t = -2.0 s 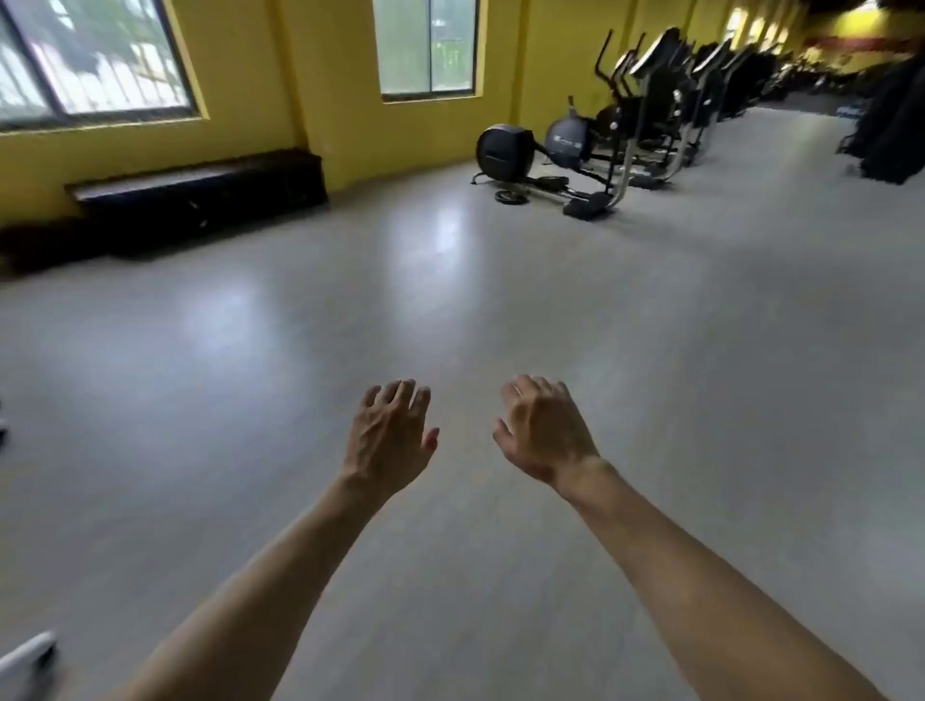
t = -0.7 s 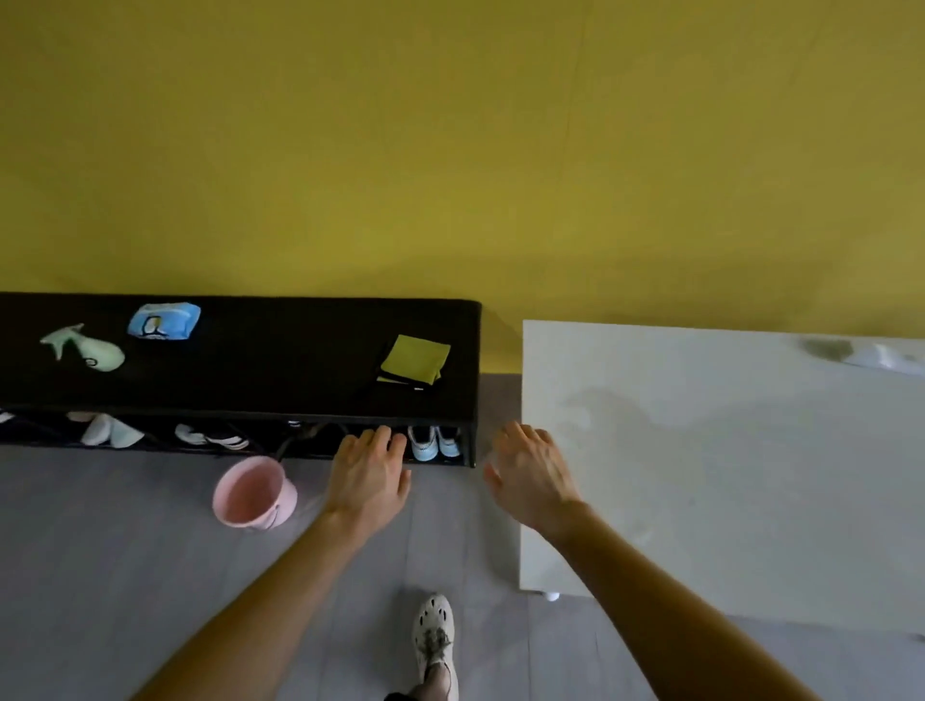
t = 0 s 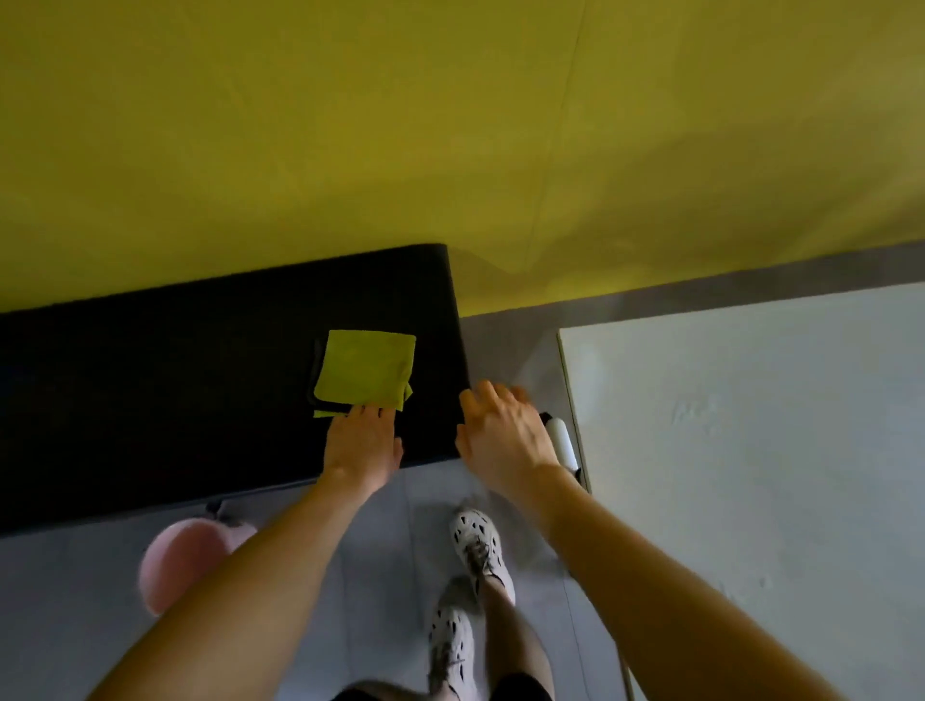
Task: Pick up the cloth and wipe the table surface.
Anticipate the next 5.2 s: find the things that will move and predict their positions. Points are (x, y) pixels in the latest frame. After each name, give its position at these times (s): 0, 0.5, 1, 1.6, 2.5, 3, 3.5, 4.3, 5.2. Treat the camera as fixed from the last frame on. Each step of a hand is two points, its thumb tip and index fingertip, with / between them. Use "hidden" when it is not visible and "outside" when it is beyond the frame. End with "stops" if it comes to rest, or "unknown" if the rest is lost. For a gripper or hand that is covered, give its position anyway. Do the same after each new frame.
yellow-green cloth with black trim: (364, 370) (363, 368) (396, 460) outside outside (754, 692) (719, 627) (701, 449) (798, 631)
left hand: (404, 433)/(390, 412) (402, 400)/(394, 379) (386, 444)/(412, 444) (606, 561)/(656, 538) (619, 575)/(707, 522) (597, 547)/(684, 508) (609, 531)/(688, 506) (571, 412)/(624, 304) (582, 425)/(631, 303)
right hand: (462, 424)/(470, 407) (472, 419)/(483, 414) (382, 492)/(413, 448) outside (677, 667)/(782, 663) (659, 655)/(748, 621) (641, 542)/(738, 553) (638, 434)/(711, 403) (731, 551)/(832, 597)

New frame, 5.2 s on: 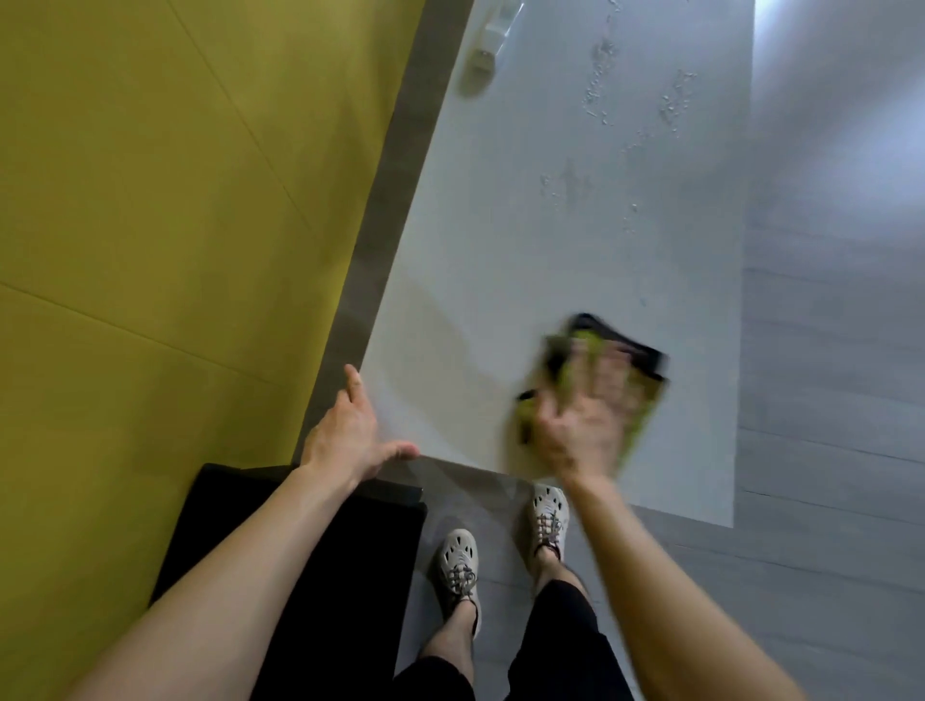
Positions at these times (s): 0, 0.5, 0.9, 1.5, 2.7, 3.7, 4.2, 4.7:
yellow-green cloth with black trim: (596, 390) (659, 427) (621, 338) (572, 358) (644, 437) (652, 478) (502, 440) (420, 396)
left hand: (423, 448)/(342, 359) (507, 423)/(449, 299) (512, 421)/(446, 301) (498, 413)/(448, 295) (512, 421)/(449, 300) (416, 424)/(415, 397) (366, 418)/(354, 391) (372, 461)/(335, 462)
right hand: (545, 387)/(589, 342) (612, 442)/(642, 385) (574, 364)/(594, 299) (541, 396)/(537, 325) (612, 481)/(607, 412) (610, 493)/(640, 442) (477, 474)/(479, 416) (430, 430)/(385, 397)

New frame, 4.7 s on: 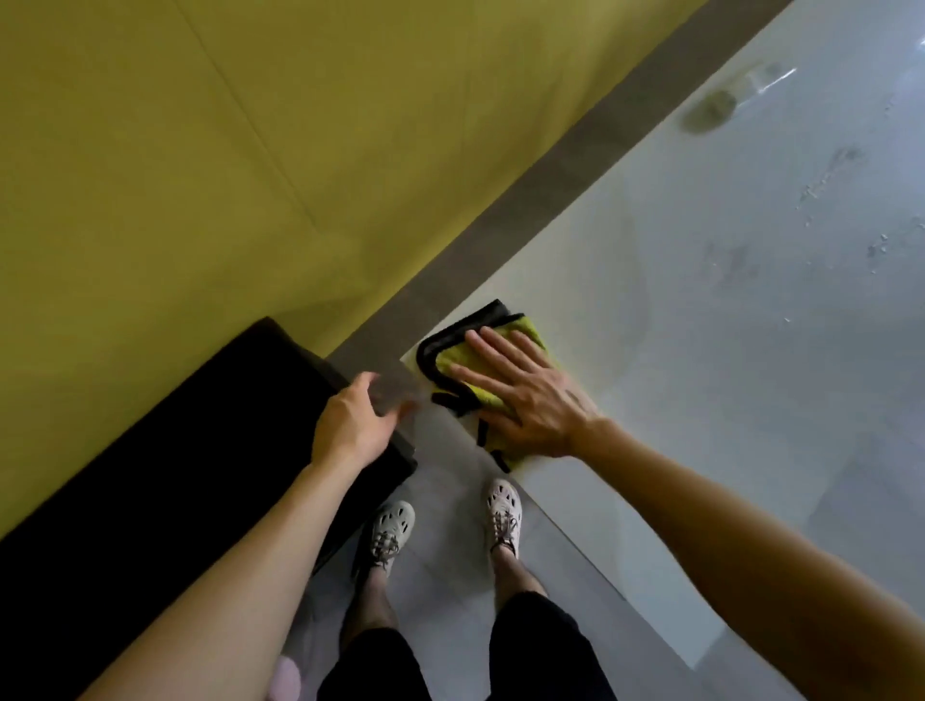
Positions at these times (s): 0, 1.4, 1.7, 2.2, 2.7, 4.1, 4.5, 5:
yellow-green cloth with black trim: (487, 371) (766, 378) (775, 352) (730, 289) (725, 250) (665, 180) (754, 283) (890, 279)
left hand: (412, 400)/(380, 380) (618, 407)/(568, 275) (622, 409)/(566, 280) (609, 411)/(566, 282) (611, 410)/(567, 280) (605, 358)/(526, 250) (605, 364)/(525, 251) (764, 378)/(694, 254)
right hand: (478, 405)/(459, 354) (700, 369)/(758, 330) (733, 349)/(765, 303) (698, 292)/(703, 243) (687, 244)/(700, 199) (631, 177)/(639, 134) (719, 294)/(733, 241) (857, 286)/(875, 243)

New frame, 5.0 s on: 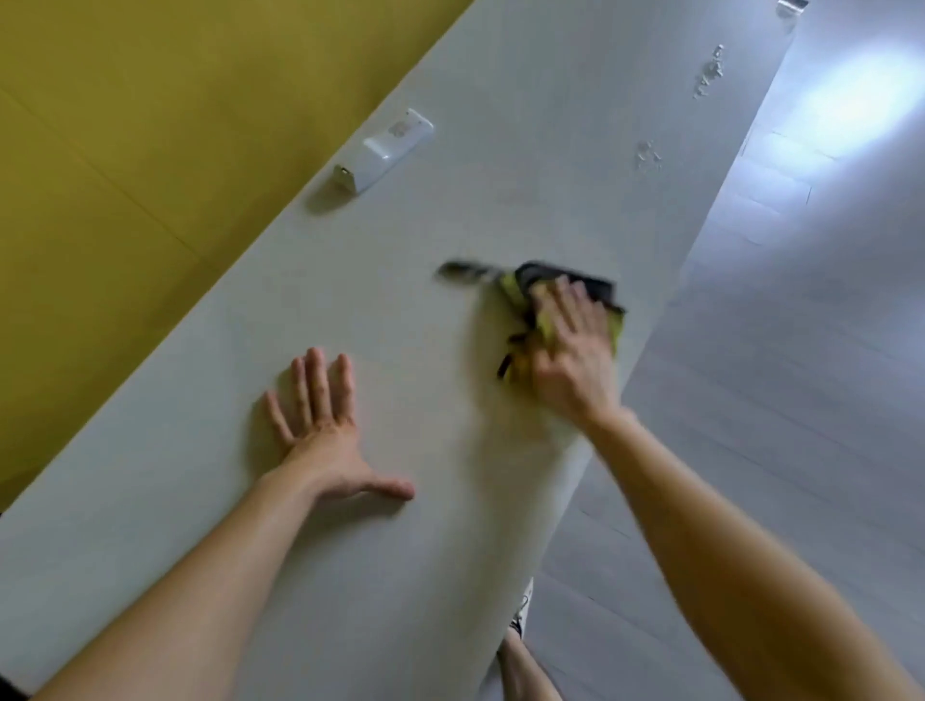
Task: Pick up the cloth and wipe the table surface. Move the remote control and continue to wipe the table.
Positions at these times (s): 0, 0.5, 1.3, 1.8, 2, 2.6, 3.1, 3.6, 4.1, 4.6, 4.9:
yellow-green cloth with black trim: (564, 325) (569, 306) (435, 289) (438, 288) (492, 167) (380, 180) (291, 236) (316, 223) (372, 201) (503, 206) (654, 166)
white remote control: (383, 150) (383, 150) (383, 150) (379, 144) (373, 157) (327, 355) (332, 344) stops
left hand: (423, 491)/(332, 354) (420, 496)/(330, 362) (406, 482)/(335, 357) (382, 168)/(349, 140) (368, 177)/(334, 167) (300, 382)/(282, 353) (346, 291)/(236, 258) (344, 286)/(223, 257) (347, 291)/(226, 254) (508, 292)/(411, 203) (548, 289)/(443, 205)
right hand: (531, 341)/(543, 287) (536, 320)/(545, 271) (397, 310)/(401, 256) (437, 317)/(409, 272) (463, 178)/(466, 131) (336, 207)/(332, 158) (277, 270)/(246, 237) (299, 259)/(270, 227) (362, 240)/(335, 202) (491, 241)/(478, 194) (605, 183)/(625, 141)

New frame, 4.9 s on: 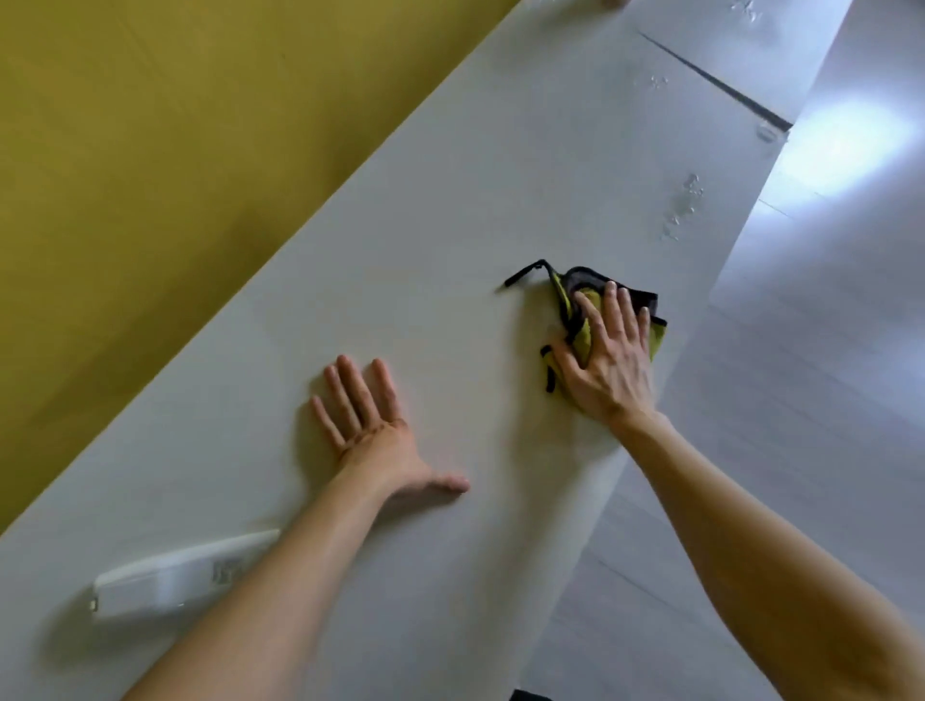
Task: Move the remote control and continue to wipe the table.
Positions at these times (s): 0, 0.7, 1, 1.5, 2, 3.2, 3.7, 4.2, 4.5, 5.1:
yellow-green cloth with black trim: (607, 330) (494, 413) (627, 346) (639, 282) (590, 248) (517, 116) (510, 45) (489, 74) (425, 147) (521, 72)
left hand: (476, 477)/(363, 362) (478, 478)/(364, 359) (480, 480)/(363, 361) (475, 478)/(358, 363) (473, 480)/(356, 360) (483, 275)/(353, 204) (482, 259)/(346, 207) (480, 261)/(345, 208) (478, 267)/(343, 213) (570, 207)/(449, 151)
right hand: (552, 343)/(579, 292) (457, 446)/(464, 383) (579, 346)/(615, 302) (595, 291)/(619, 248) (568, 274)/(563, 227) (476, 133)/(489, 96) (485, 55)/(482, 25) (476, 93)/(456, 60) (419, 177)/(394, 143) (499, 97)/(491, 58)

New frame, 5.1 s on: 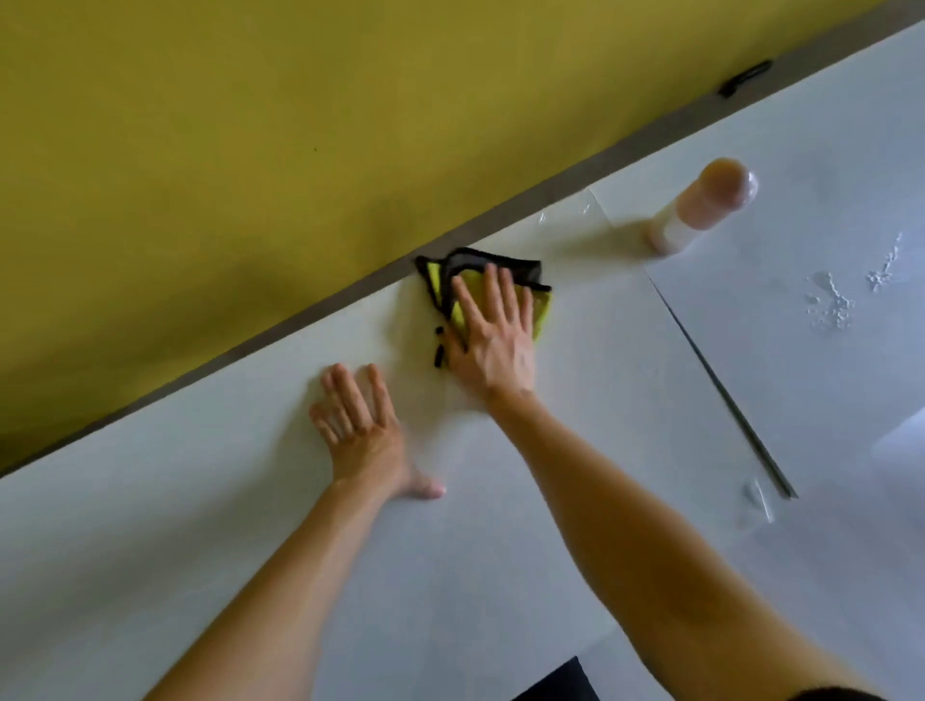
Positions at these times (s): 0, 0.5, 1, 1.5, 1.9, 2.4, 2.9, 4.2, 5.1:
yellow-green cloth with black trim: (487, 304) (601, 305) (601, 357) (472, 430) (550, 416) (556, 463) (530, 549) (555, 588) (884, 434)
left hand: (453, 487)/(358, 367) (454, 487)/(355, 368) (450, 492)/(355, 371) (452, 491)/(360, 363) (442, 488)/(401, 374) (493, 508)/(485, 387) (481, 497)/(486, 386) (395, 635)/(401, 510) (644, 493)/(618, 384)
right hand: (445, 325)/(463, 275) (558, 313)/(585, 271) (559, 372)/(588, 325) (462, 472)/(447, 416) (510, 448)/(527, 390) (529, 499)/(532, 440) (491, 591)/(501, 525) (522, 618)/(524, 557) (870, 433)/(891, 386)

